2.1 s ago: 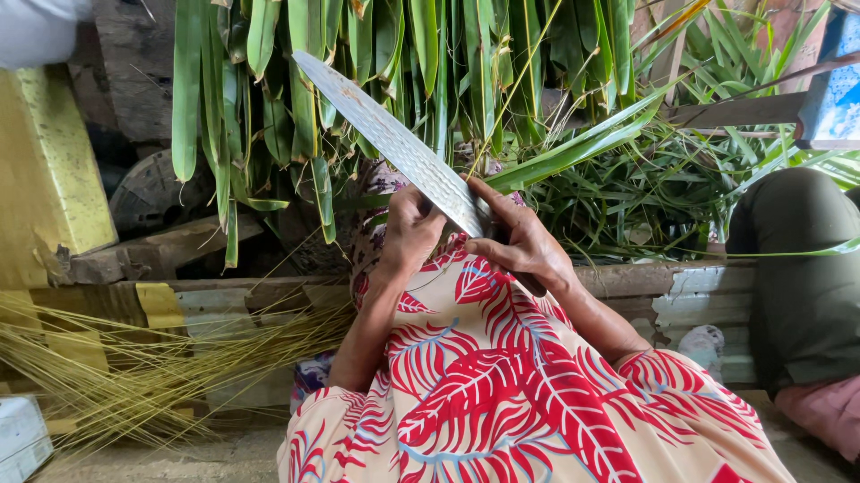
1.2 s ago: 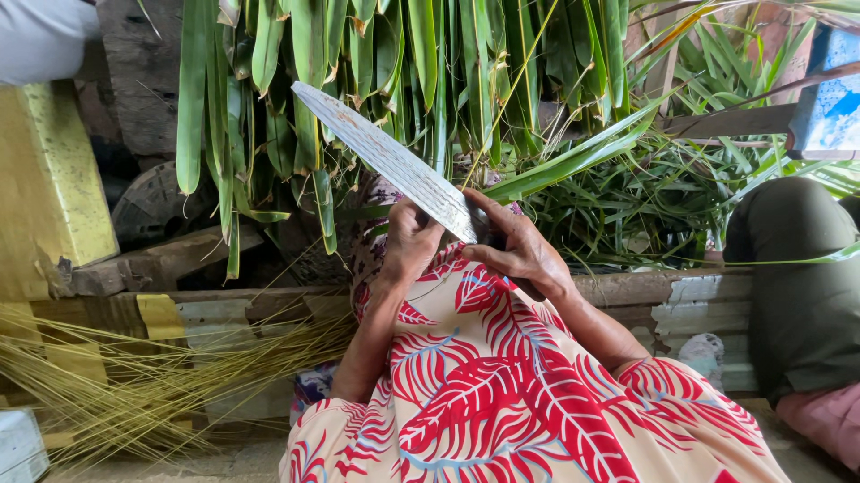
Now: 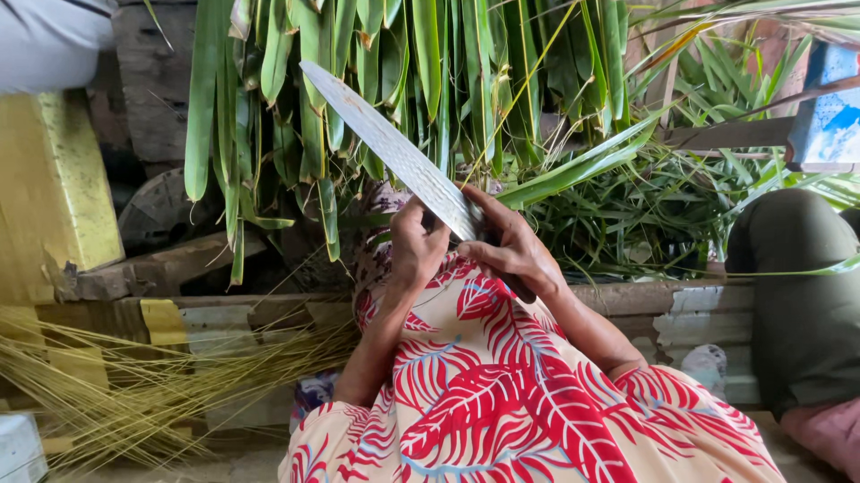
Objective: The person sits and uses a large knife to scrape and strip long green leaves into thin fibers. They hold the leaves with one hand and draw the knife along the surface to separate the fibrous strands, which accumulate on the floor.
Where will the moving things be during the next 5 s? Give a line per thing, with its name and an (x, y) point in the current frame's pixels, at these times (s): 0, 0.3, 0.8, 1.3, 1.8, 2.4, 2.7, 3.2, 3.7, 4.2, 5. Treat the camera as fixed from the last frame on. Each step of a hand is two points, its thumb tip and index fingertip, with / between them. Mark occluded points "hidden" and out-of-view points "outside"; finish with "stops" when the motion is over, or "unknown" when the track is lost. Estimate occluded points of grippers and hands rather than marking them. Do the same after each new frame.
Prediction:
large knife: (421, 180) (415, 168) (459, 124) (450, 130) (490, 114) (521, 89) (560, 80) (538, 79) (463, 123) (430, 142) (490, 130)
thin yellow leaf midrib: (524, 83) (514, 76) (510, 92) (518, 90) (507, 91) (501, 127) (506, 142) (468, 156) (512, 86) (513, 95) (521, 88)
left hand: (444, 208)/(448, 207) (440, 203)/(444, 205) (451, 213)/(453, 211) (451, 216)/(456, 212) (442, 239)/(447, 231) (425, 273)/(427, 272) (415, 283)/(417, 279) (369, 297)/(374, 301) (457, 204)/(473, 199) (474, 181)/(476, 191) (456, 210)/(462, 208)
right hand: (459, 254)/(458, 188) (454, 243)/(457, 183) (476, 201)/(483, 140) (477, 213)/(478, 151) (500, 177)/(487, 120) (523, 129)/(514, 74) (553, 112)/(544, 58) (538, 118)/(527, 72) (478, 198)/(480, 134) (471, 229)/(472, 162) (505, 196)/(501, 134)

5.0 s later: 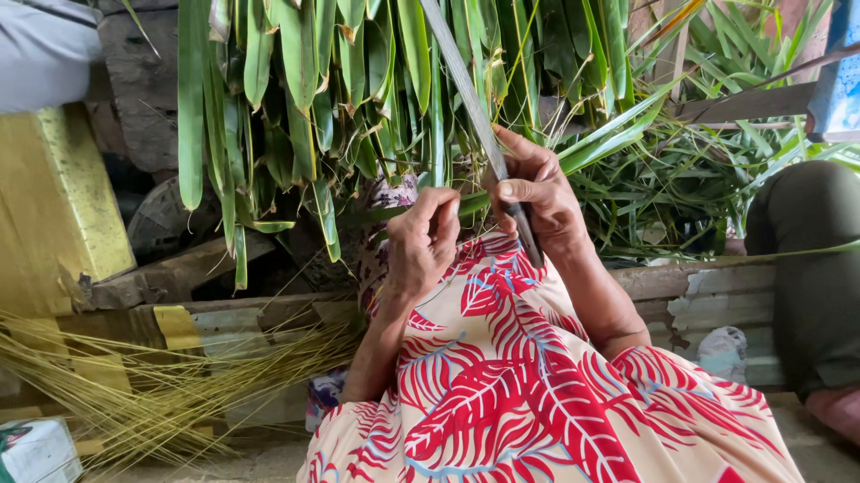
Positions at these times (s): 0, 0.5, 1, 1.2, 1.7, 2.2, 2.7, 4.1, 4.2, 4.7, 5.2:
large knife: (480, 123) (498, 109) (519, 96) (528, 90) (544, 82) (553, 75) (583, 54) (595, 36) (620, 28) (505, 108) (427, 143)
thin yellow leaf midrib: (512, 75) (512, 86) (512, 107) (499, 134) (491, 152) (481, 163) (330, 198) (493, 194) (491, 195) (211, 278) (330, 274)
left hand: (452, 207)/(458, 205) (431, 243)/(440, 243) (426, 264)/(434, 268) (420, 274)/(426, 279) (407, 285)/(414, 291) (390, 298)/(396, 303) (326, 301)/(334, 298) (424, 273)/(431, 269) (408, 276)/(408, 273) (332, 230)/(322, 222) (419, 216)/(412, 215)
right hand: (500, 192)/(492, 126) (506, 167)/(504, 106) (524, 151)/(508, 87) (531, 140)/(513, 79) (543, 125)/(527, 62) (554, 105)/(537, 49) (570, 76)/(590, 29) (585, 91)/(588, 71) (618, 74)/(619, 57) (522, 215)/(511, 169) (467, 244)/(429, 183)

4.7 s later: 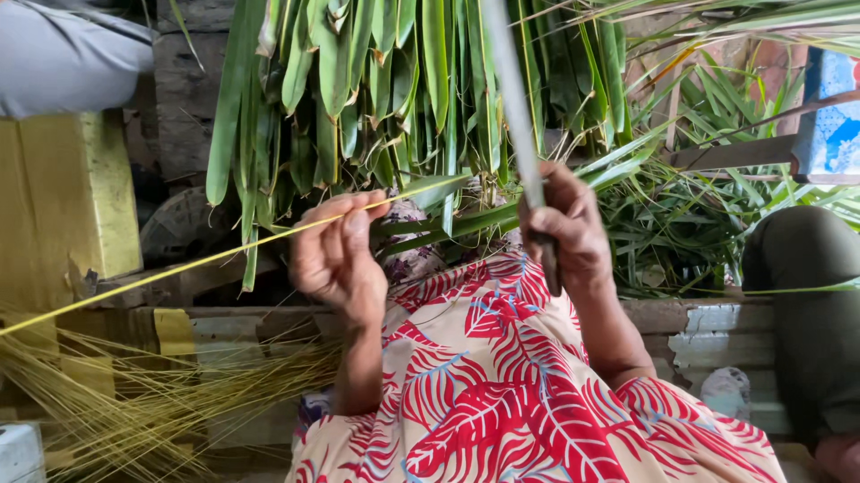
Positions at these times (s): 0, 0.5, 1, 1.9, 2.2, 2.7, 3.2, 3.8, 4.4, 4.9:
large knife: (519, 123) (448, 151) (482, 156) (451, 173) (556, 129) (509, 159) (519, 165) (518, 165) (532, 161) (481, 174)
thin yellow leaf midrib: (249, 246) (349, 265) (475, 193) (498, 188) (504, 191) (494, 175) (491, 231) (496, 216) (478, 204) (521, 183)
left hand: (360, 215)/(352, 207) (435, 218)/(429, 216) (458, 220)/(468, 214) (484, 218)/(488, 227) (454, 247)/(463, 253) (458, 232)/(470, 238) (467, 234)/(480, 240) (459, 251)/(470, 258) (448, 245)/(454, 246) (462, 261)/(469, 263)
right hand: (531, 217)/(522, 179) (479, 243)/(446, 189) (505, 228)/(482, 189) (488, 243)/(478, 217) (575, 187)/(569, 147) (516, 220)/(511, 183) (525, 225)/(515, 181) (535, 211)/(524, 193) (528, 215)/(527, 196) (512, 240)/(503, 228)

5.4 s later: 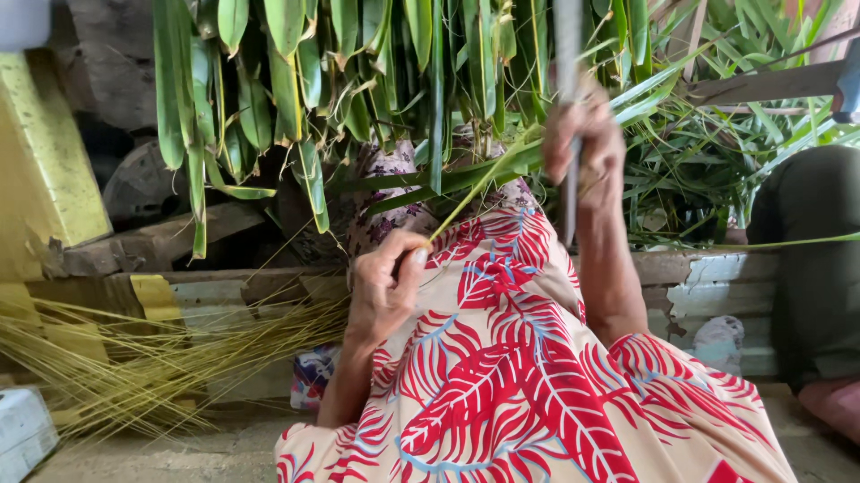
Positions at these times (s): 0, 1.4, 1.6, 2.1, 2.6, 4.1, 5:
large knife: (568, 81) (477, 130) (478, 133) (480, 143) (481, 138) (490, 133) (517, 121)
thin yellow leaf midrib: (490, 174) (301, 282) hidden hidden hidden hidden hidden
left hand: (419, 251)/(430, 253) (263, 328)/(270, 320) (254, 348)/(259, 343) (291, 252)/(262, 243) (294, 230)/(301, 219) (330, 292)/(320, 294) (342, 266)/(339, 272)
right hand: (558, 131)/(550, 78) (477, 160)/(478, 143) (477, 158)/(477, 140) (477, 166)/(479, 148) (478, 164)/(480, 150) (495, 156)/(489, 151) (516, 179)/(519, 166)

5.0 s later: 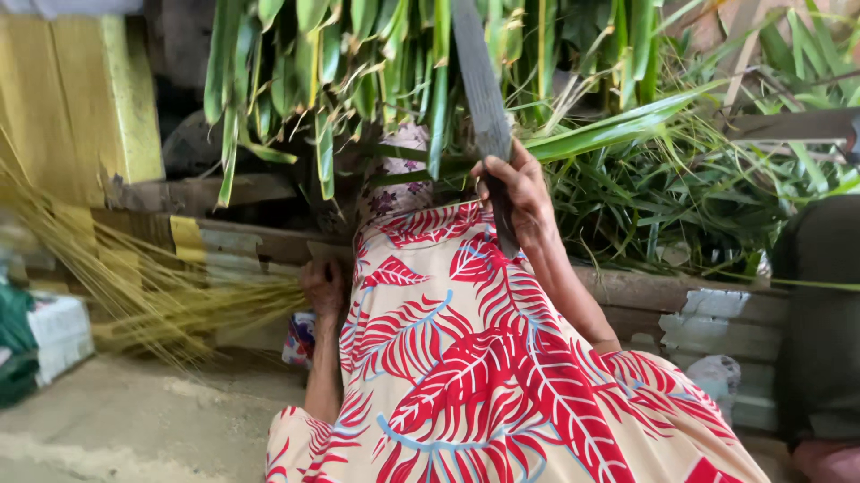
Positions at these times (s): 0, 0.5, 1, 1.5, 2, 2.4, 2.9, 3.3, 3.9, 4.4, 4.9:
large knife: (485, 105) (598, 94) (629, 190) (636, 211) stops
split green leaf strips: (591, 137) (591, 137) (591, 137) (558, 143) (614, 117) (548, 128) stops
left hand: (333, 254)/(329, 260) (387, 183)/(386, 186) (504, 163)/(494, 126) (510, 179)/(501, 158) (599, 171)/(585, 111) (525, 130)/(523, 110) (472, 52)/(444, 14) (456, 48)/(447, 24) outside outside outside
right hand: (486, 158)/(489, 147) (567, 163)/(592, 140) (591, 236)/(596, 226) (593, 248)/(595, 245) (596, 243)/(593, 248) (591, 246)/(596, 251) stops

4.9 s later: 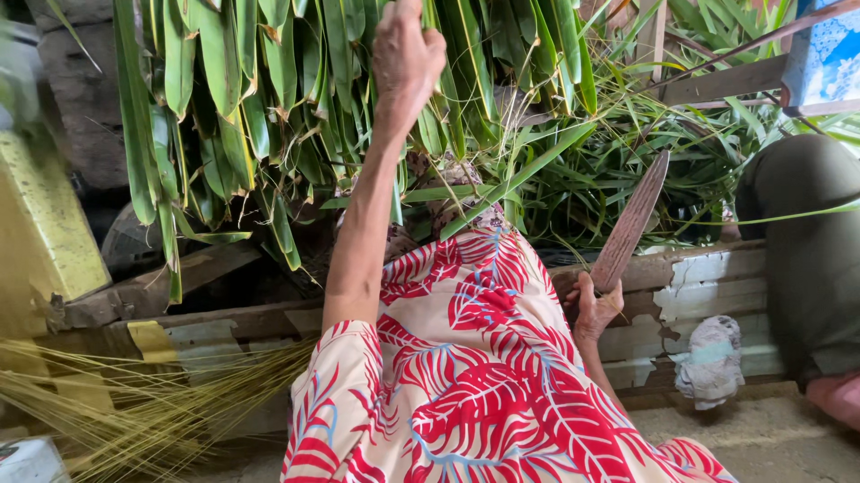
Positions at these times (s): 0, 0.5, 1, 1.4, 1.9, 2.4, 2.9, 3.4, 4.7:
large knife: (625, 236) (626, 236) (624, 237) (625, 238) (559, 183) (416, 179) (428, 179) (414, 193) (414, 185)
long whole green leaf: hidden hidden hidden (385, 46) (353, 81) (338, 80) (325, 92) (414, 75) (472, 69)
left hand: (424, 29)/(420, 13) (382, 35)/(376, 19) (437, 53)/(415, 47) (387, 89)/(390, 98) (373, 157)/(335, 135) (341, 159)/(315, 131) (301, 181)/(304, 172) (372, 192)/(395, 192) (413, 188)/(432, 212)
right hand: (585, 270)/(594, 276) (584, 271)/(594, 277) (584, 271)/(595, 277) (584, 272)/(595, 279) (542, 244)/(548, 248) (434, 251)/(437, 229) (443, 268)/(444, 247) (437, 277)/(440, 248) (454, 254)/(458, 232)

